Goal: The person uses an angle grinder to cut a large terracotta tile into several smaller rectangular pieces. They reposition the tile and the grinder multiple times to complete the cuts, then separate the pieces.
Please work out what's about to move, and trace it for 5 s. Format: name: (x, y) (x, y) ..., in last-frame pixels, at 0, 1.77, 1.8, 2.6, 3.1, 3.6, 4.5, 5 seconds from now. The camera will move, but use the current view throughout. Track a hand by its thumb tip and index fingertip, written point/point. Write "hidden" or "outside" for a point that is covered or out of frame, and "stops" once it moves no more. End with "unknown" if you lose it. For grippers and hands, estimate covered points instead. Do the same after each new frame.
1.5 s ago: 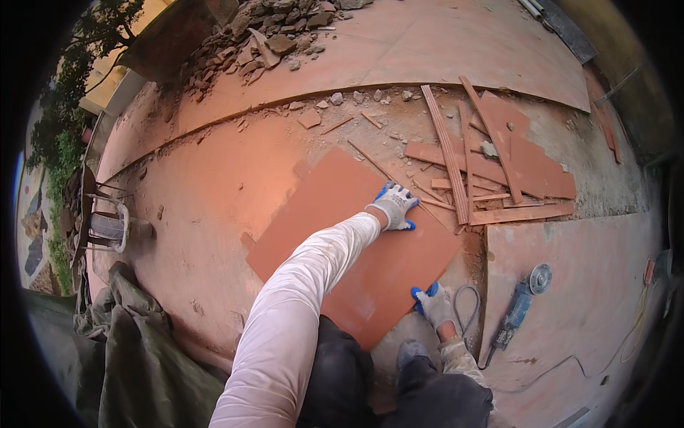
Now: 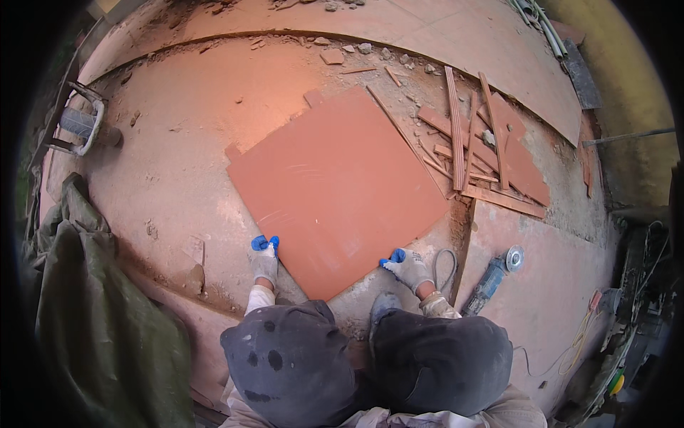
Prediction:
blue angle grinder: (491, 281) (348, 154) (344, 149) (377, 148) (341, 170) (317, 175) (290, 150) (297, 143)
left hand: (274, 236)/(268, 237) (344, 193)/(342, 165) (340, 186)/(337, 158) (362, 249)/(364, 193) (340, 253)/(324, 222) (334, 254)/(317, 228) (294, 159)/(299, 158) (302, 150)/(306, 151)
right hand: (385, 260)/(397, 262) (355, 174)/(350, 161) (342, 163)/(338, 151) (370, 167)/(353, 149) (313, 196)/(323, 188) (295, 205)/(314, 192) (296, 186)/(312, 171) (303, 177)/(320, 168)

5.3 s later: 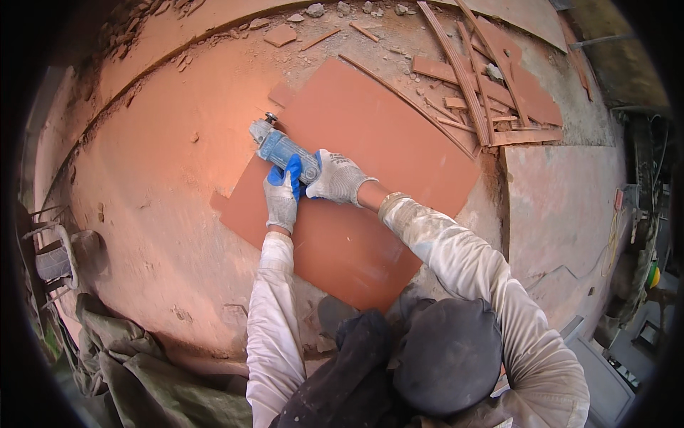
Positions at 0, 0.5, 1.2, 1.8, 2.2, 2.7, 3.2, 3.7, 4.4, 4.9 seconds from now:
left hand: (292, 158)/(296, 155) (294, 160)/(296, 157) (292, 159)/(295, 156) (287, 160)/(292, 160) (290, 161)/(292, 170) (288, 158)/(293, 169) (288, 157)/(295, 165) (292, 158)/(301, 167) (299, 159)/(303, 174) (303, 162)/(309, 174)
right hand: (311, 191)/(323, 170) (312, 190)/(323, 171) (310, 187)/(322, 171) (311, 187)/(320, 171) (309, 188)/(320, 172) (310, 188)/(321, 171) (311, 189)/(322, 173) (315, 190)/(325, 175) (319, 194)/(328, 179) (324, 197)/(333, 181)

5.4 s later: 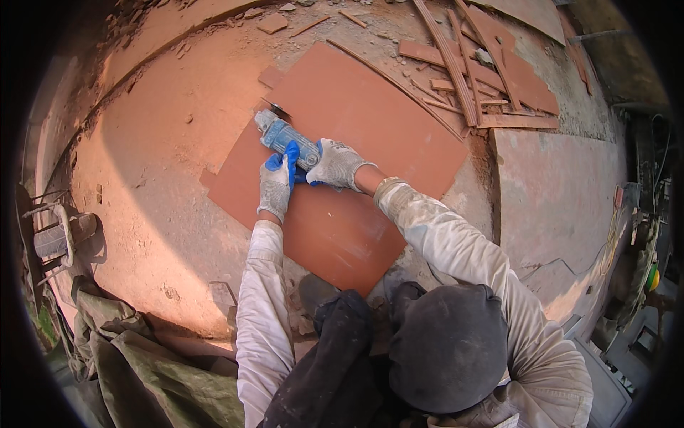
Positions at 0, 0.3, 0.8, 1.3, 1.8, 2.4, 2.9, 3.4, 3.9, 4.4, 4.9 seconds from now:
blue angle grinder: (286, 139) (290, 142) (294, 145) (299, 148) (304, 151) (311, 156) (314, 157) (319, 162) (323, 165) (328, 169) (330, 172)
left hand: (292, 144)/(298, 157) (296, 146)/(301, 162) (300, 150)/(307, 166) (307, 152)/(312, 162) (313, 156)/(316, 167) (320, 161)/(322, 170) (322, 163)/(324, 172) (327, 168)/(327, 177) (333, 170)/(331, 180) (336, 175)/(335, 181) (340, 178)/(338, 183)
right hand: (312, 178)/(322, 164) (316, 180)/(325, 165) (320, 183)/(331, 168) (326, 187)/(336, 169) (330, 191)/(341, 173) (337, 196)/(346, 178) (340, 197)/(349, 180) (346, 203)/(353, 185) (349, 205)/(357, 184) (355, 210)/(362, 186) (359, 214)/(365, 189)

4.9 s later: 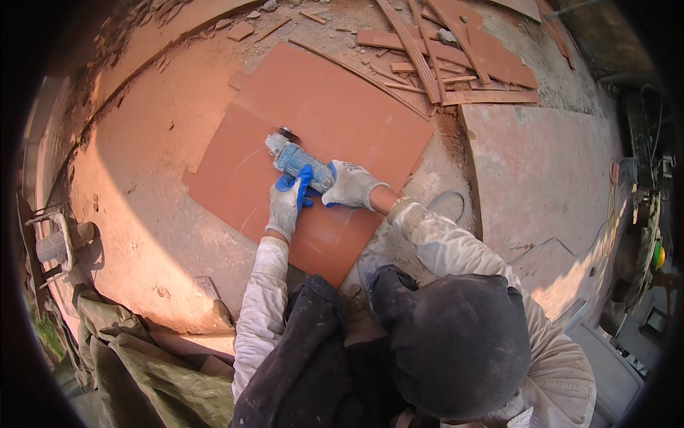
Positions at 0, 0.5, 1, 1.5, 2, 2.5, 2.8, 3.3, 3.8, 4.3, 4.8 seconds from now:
blue angle grinder: (298, 163) (306, 166) (311, 169) (314, 172) (318, 174) (323, 177) (325, 179) (328, 180) (333, 184) (337, 186) (343, 189)
left hand: (307, 167)/(308, 174) (314, 172)/(314, 175) (321, 176)/(321, 178) (323, 179)/(322, 180) (326, 182)/(327, 182) (331, 185)/(329, 184) (335, 187)/(332, 186) (340, 190)/(335, 189) (344, 193)/(339, 192) (350, 196)/(346, 197) (338, 186)/(347, 201)
right hand: (327, 200)/(334, 177) (334, 204)/(341, 184) (339, 206)/(346, 185) (342, 209)/(349, 188) (346, 211)/(353, 188) (350, 216)/(357, 189) (353, 217)/(359, 189) (357, 219)/(363, 191) (361, 222)/(367, 196) (367, 223)/(371, 197) (371, 226)/(375, 199)

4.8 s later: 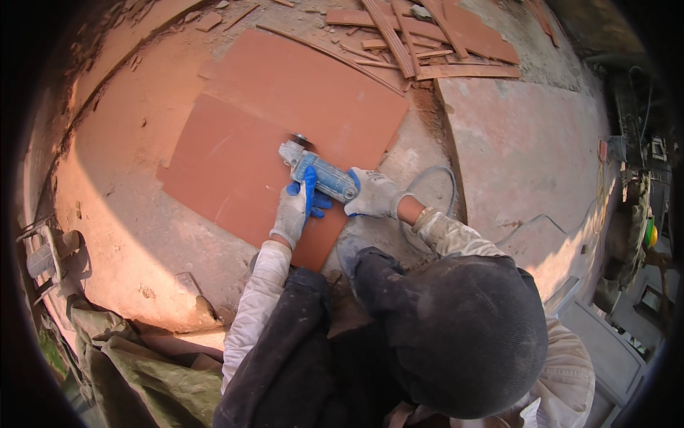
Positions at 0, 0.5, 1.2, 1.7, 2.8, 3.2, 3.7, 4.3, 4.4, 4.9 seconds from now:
blue angle grinder: (317, 171) (324, 175) (333, 181) (339, 184) (350, 194) (352, 190) (358, 195) (364, 199) (365, 199) (369, 201)
left hand: (312, 168)/(323, 184) (318, 173)/(325, 191) (329, 181)/(331, 198) (336, 184)/(337, 199) (347, 197)/(340, 208) (349, 194)/(342, 205) (357, 198)/(344, 213) (364, 204)/(346, 222) (364, 204)/(345, 222) (371, 210)/(347, 223)
right hand: (349, 208)/(353, 180) (354, 213)/(358, 185) (362, 219)/(364, 192) (368, 222)/(369, 194) (379, 230)/(379, 204) (380, 228)/(378, 199) (385, 232)/(384, 203) (391, 237)/(390, 209) (392, 238)/(391, 209) (398, 240)/(396, 210)

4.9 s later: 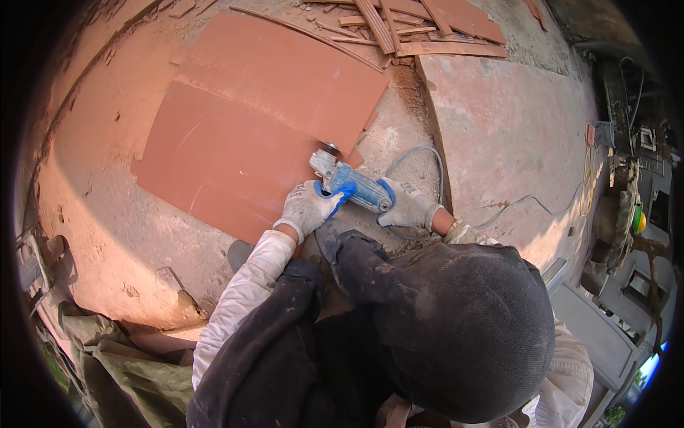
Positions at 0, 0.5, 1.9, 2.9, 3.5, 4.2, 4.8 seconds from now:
blue angle grinder: (349, 182) (356, 186) (363, 191) (352, 181) (344, 176) (333, 168) (325, 163)
left hand: (351, 190)/(327, 206) (355, 194)/(330, 201) (365, 199)/(342, 203) (350, 190)/(325, 201) (344, 183)/(324, 199) (329, 176)/(310, 186) (323, 168)/(308, 185)
right hand: (381, 221)/(378, 191) (385, 223)/(383, 196) (390, 227)/(387, 199) (381, 218)/(376, 189) (375, 214)/(370, 189) (366, 208)/(362, 181) (354, 204)/(351, 174)

